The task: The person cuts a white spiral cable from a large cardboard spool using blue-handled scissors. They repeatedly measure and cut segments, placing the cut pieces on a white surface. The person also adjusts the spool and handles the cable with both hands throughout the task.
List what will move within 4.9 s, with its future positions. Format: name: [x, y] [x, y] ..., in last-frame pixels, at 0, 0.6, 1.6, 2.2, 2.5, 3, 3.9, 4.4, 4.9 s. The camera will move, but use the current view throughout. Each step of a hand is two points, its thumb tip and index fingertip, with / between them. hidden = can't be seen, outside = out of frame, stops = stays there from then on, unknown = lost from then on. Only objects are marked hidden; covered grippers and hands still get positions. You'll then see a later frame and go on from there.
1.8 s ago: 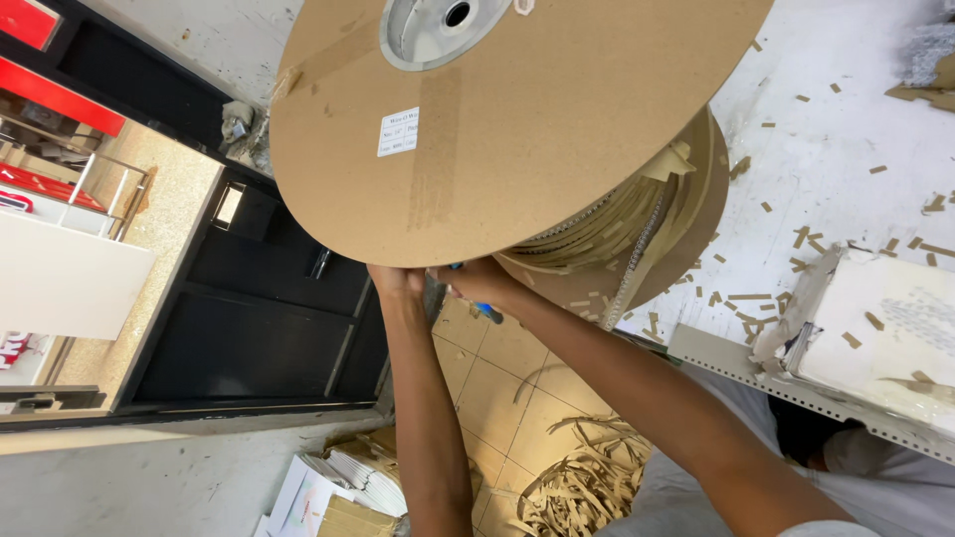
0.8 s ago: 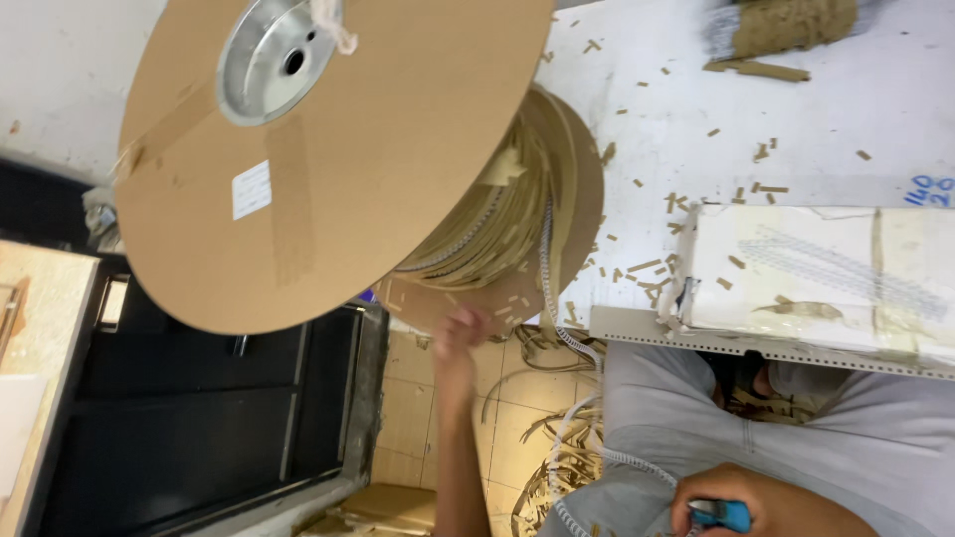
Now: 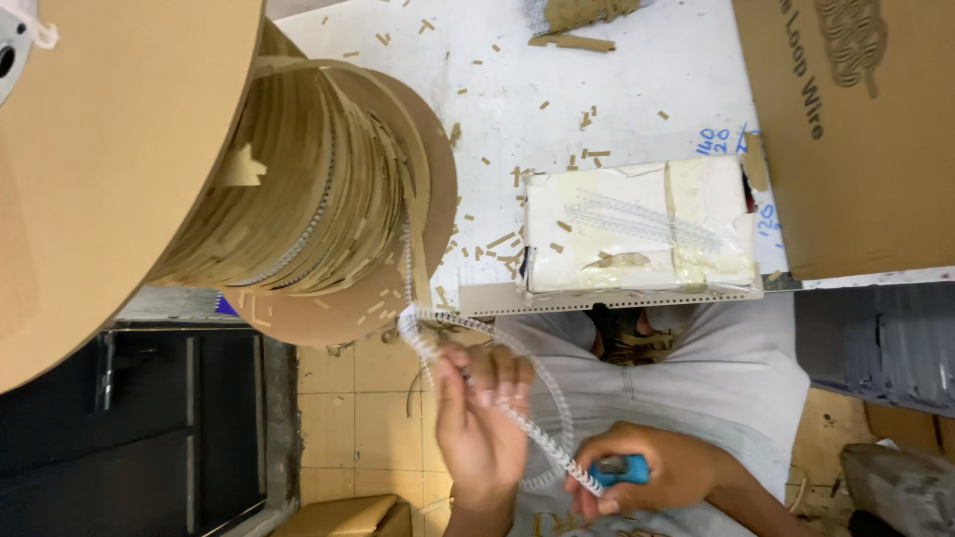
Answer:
blue-handled cutters: [619, 470] [838, 453] [729, 393] [755, 320] [746, 318] [747, 316] [630, 329] [618, 332] [616, 332]
long white spiral wire strand: [534, 433] [562, 449] [675, 353] [645, 331] [627, 314] [621, 308] [593, 339] [588, 338] [592, 344]
left hand: [445, 373]/[466, 376] [308, 435]/[307, 425] [646, 362]/[648, 376] [613, 363]/[608, 373] [601, 325]/[595, 347] [599, 318]/[596, 338] [603, 320]/[614, 324] [602, 313]/[602, 326] [602, 318]/[608, 337]
right hand: [600, 513]/[574, 503] [824, 497]/[804, 471] [701, 390]/[685, 374] [722, 313]/[727, 319] [720, 312]/[724, 316] [723, 307]/[720, 314] [618, 344]/[622, 333] [611, 352]/[617, 335] [606, 350]/[609, 320]

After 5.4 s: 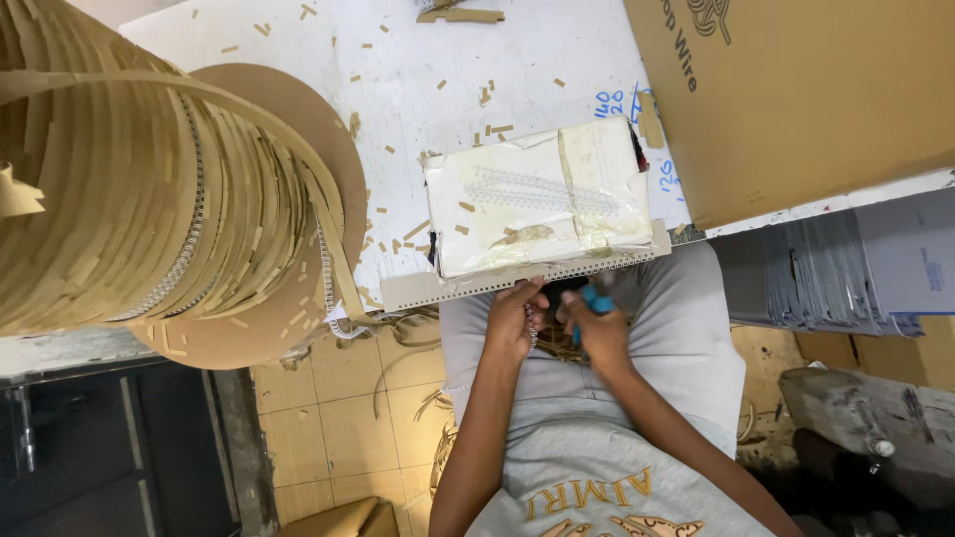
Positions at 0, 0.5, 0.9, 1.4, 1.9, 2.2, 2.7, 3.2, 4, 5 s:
blue-handled cutters: [595, 298] [676, 276] [664, 253] [611, 304] [676, 272] [670, 272] [620, 292] [654, 284] [660, 278] [545, 303]
long white spiral wire strand: [531, 322] [530, 322] [364, 354] [390, 333] [550, 287] [549, 280] [545, 289] [564, 292] [541, 280] [443, 352]
short white spiral wire piece: [594, 270] [597, 272] [555, 231] hidden hidden hidden hidden hidden hidden hidden
left hand: [542, 286]/[543, 297] [545, 294]/[550, 292] [489, 238]/[474, 209] [583, 302]/[595, 328] [526, 317]/[527, 325] [524, 297]/[527, 317] [543, 308]/[549, 317] [533, 314]/[542, 328] [523, 289]/[521, 313] [540, 283]/[546, 298]
right hand: [572, 300]/[565, 326] [650, 265]/[648, 276] [628, 251]/[623, 238] [581, 315]/[587, 314] [641, 265]/[651, 268] [638, 266]/[649, 273] [608, 283]/[596, 293] [630, 276]/[633, 281] [634, 265]/[636, 273] [539, 322]/[544, 335]

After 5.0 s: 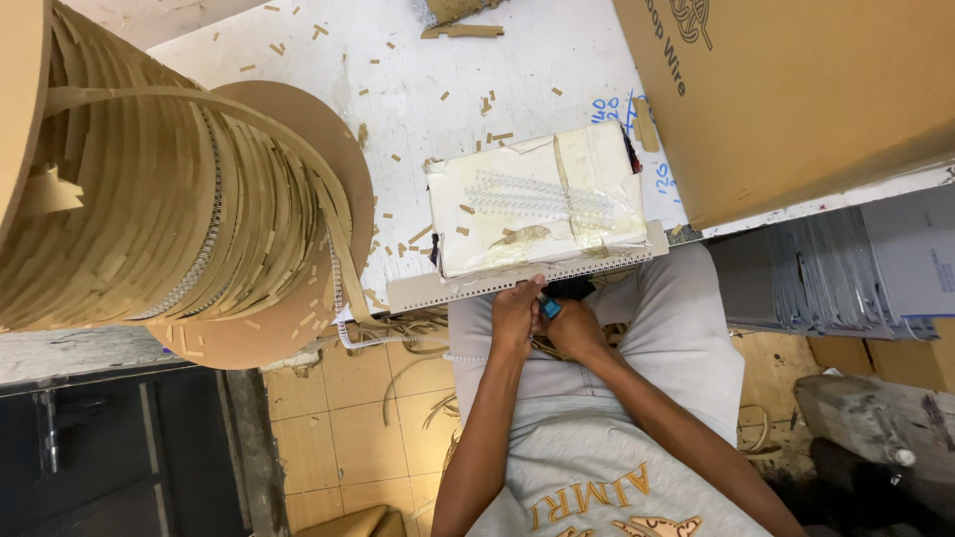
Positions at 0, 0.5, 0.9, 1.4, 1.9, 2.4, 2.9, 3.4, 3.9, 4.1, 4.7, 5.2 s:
blue-handled cutters: [548, 306] [672, 270] [676, 264] [655, 248] [644, 260] [660, 275] [675, 270] [673, 269] [672, 267] [677, 267] [553, 307] [546, 310]
long white spiral wire strand: [448, 355] [540, 332] [531, 335] [376, 341] [386, 337] [581, 301] [554, 280] [550, 281] [550, 279] [550, 280] [523, 326] [453, 361]
short white spiral wire piece: hidden [595, 268] [591, 271] [551, 241] [558, 174] stops
left hand: [541, 286]/[547, 300] [542, 285]/[549, 290] [535, 302]/[539, 295] [485, 244]/[494, 233] [523, 237]/[529, 219] [565, 339]/[565, 355] [525, 296]/[524, 319] [522, 298]/[523, 316] [523, 297]/[522, 317] [525, 298]/[526, 317] [523, 292]/[534, 308] [540, 287]/[540, 301]
right hand: [542, 325]/[548, 337] [653, 257]/[648, 272] [646, 258]/[647, 269] [620, 250]/[619, 250] [605, 268]/[604, 257] [632, 273]/[641, 278] [637, 266]/[650, 270] [634, 269]/[652, 274] [634, 267]/[649, 273] [637, 265]/[653, 269] [544, 325]/[563, 304] [544, 332]/[548, 342]

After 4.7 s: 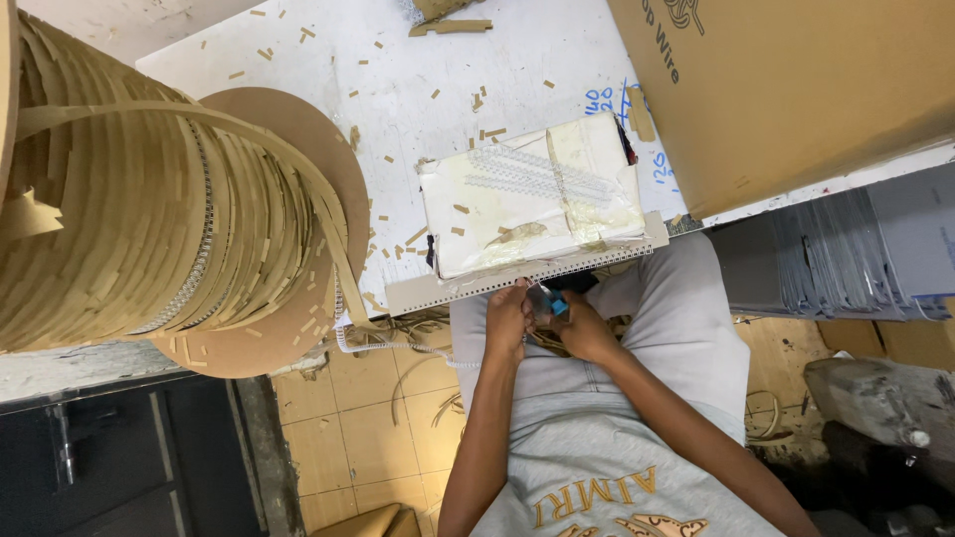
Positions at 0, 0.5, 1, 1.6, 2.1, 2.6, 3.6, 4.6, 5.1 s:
blue-handled cutters: [554, 301] [546, 305] [672, 263] [684, 259] [652, 263] [641, 277] [636, 286] [616, 292] [548, 300]
long white spiral wire strand: [524, 322] [455, 361] [537, 327] [475, 284] [488, 215] [589, 287] [532, 278] [433, 348] [433, 355]
short white spiral wire piece: hidden hidden [593, 259] [573, 263] [545, 171] [545, 171] hidden hidden hidden
left hand: [522, 288]/[534, 304] [539, 283]/[539, 297] [542, 285]/[543, 288] [510, 281]/[514, 269] [514, 210]/[508, 182] [586, 313]/[591, 331] [526, 289]/[526, 312] [521, 287]/[525, 316] [525, 291]/[536, 301]
right hand: [545, 320]/[563, 298] [545, 327]/[550, 338] [652, 248]/[643, 264] [636, 263]/[642, 261] [617, 271]/[611, 262] [609, 283]/[616, 284] [613, 282]/[614, 299] [596, 298]/[596, 312] [551, 327]/[554, 294]

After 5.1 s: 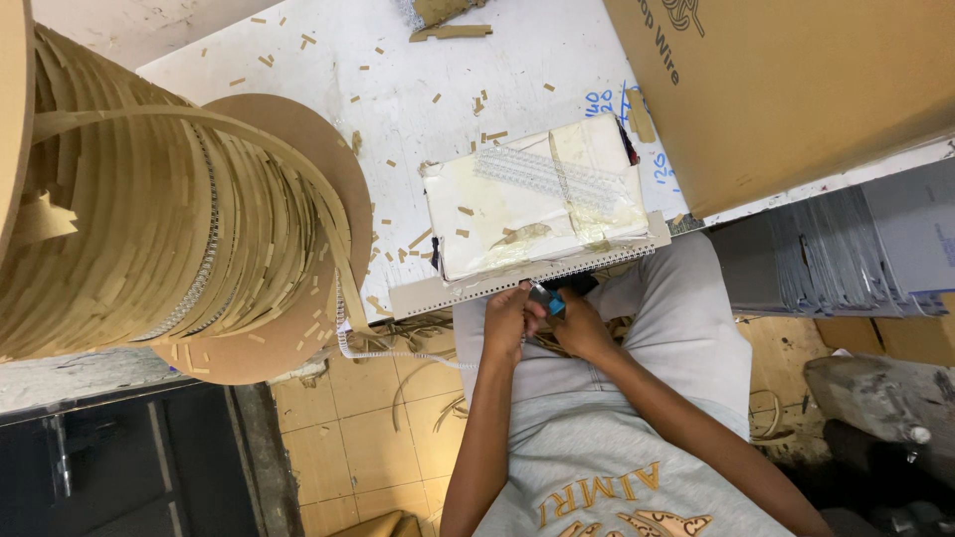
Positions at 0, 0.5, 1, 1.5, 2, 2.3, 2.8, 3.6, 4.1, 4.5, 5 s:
blue-handled cutters: [551, 301] [553, 308] [659, 270] [671, 261] [675, 264] [657, 241] [619, 297] [638, 281] [678, 260] [666, 272] [637, 281]
long white spiral wire strand: [437, 358] [445, 362] [529, 323] [532, 323] [431, 347] [391, 384] [391, 332] [572, 292] [549, 287] [537, 280] [534, 283]
short white spiral wire piece: hidden hidden [586, 266] [591, 265] [591, 277] [555, 231] [550, 184] hidden hidden hidden hidden
left hand: [528, 292]/[539, 303] [543, 281]/[551, 297] [531, 280]/[552, 287] [533, 283]/[556, 286] [543, 303]/[544, 303] [487, 230]/[482, 210] [526, 241]/[523, 215] [561, 320]/[567, 324] [527, 324]/[525, 330] [529, 291]/[527, 317] [532, 294]/[536, 310]
right hand: [554, 329]/[556, 295] [547, 329]/[559, 344] [638, 258]/[636, 275] [654, 246]/[645, 263] [643, 263]/[645, 269] [620, 247]/[618, 236] [590, 302]/[582, 294] [601, 284]/[607, 283] [643, 258]/[653, 263] [641, 268]/[644, 279] [622, 275]/[616, 292]

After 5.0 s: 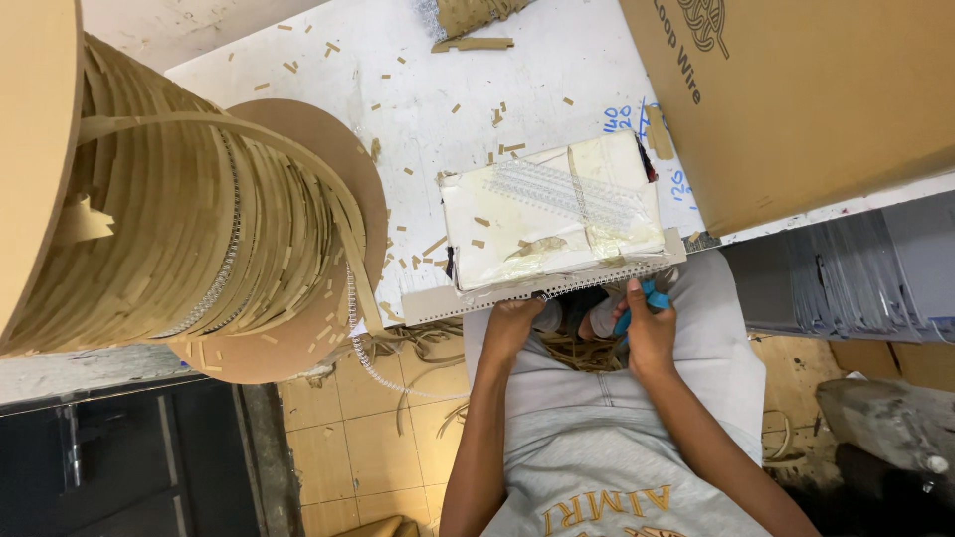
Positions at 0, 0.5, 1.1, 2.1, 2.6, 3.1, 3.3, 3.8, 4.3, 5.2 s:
blue-handled cutters: [649, 295] [660, 299] [558, 311] [681, 278] [685, 275] [710, 273] [668, 249] [650, 268] [665, 282] [682, 276]
long white spiral wire strand: [545, 292] [528, 296] [534, 336] [550, 350] [550, 349] [426, 377] [411, 348] [419, 339] [597, 301] [557, 288]
short white spiral wire piece: hidden hidden hidden [606, 277] [606, 278] [604, 284] [565, 252] [558, 206] hidden hidden
left hand: [542, 304]/[546, 319] [537, 304]/[551, 319] [541, 302]/[547, 315] [554, 297]/[554, 299] [554, 299]/[555, 297] [539, 305]/[543, 295] [496, 241]/[500, 229] [540, 249]/[545, 236] [589, 339]/[596, 343] [538, 301]/[539, 325]
right hand: [634, 289]/[627, 305] [645, 289]/[637, 307] [554, 326]/[556, 323] [657, 264]/[654, 280] [664, 263]/[658, 279] [666, 278]/[672, 275] [624, 266]/[628, 257] [607, 282]/[610, 271] [632, 282]/[640, 290] [646, 271]/[656, 281]

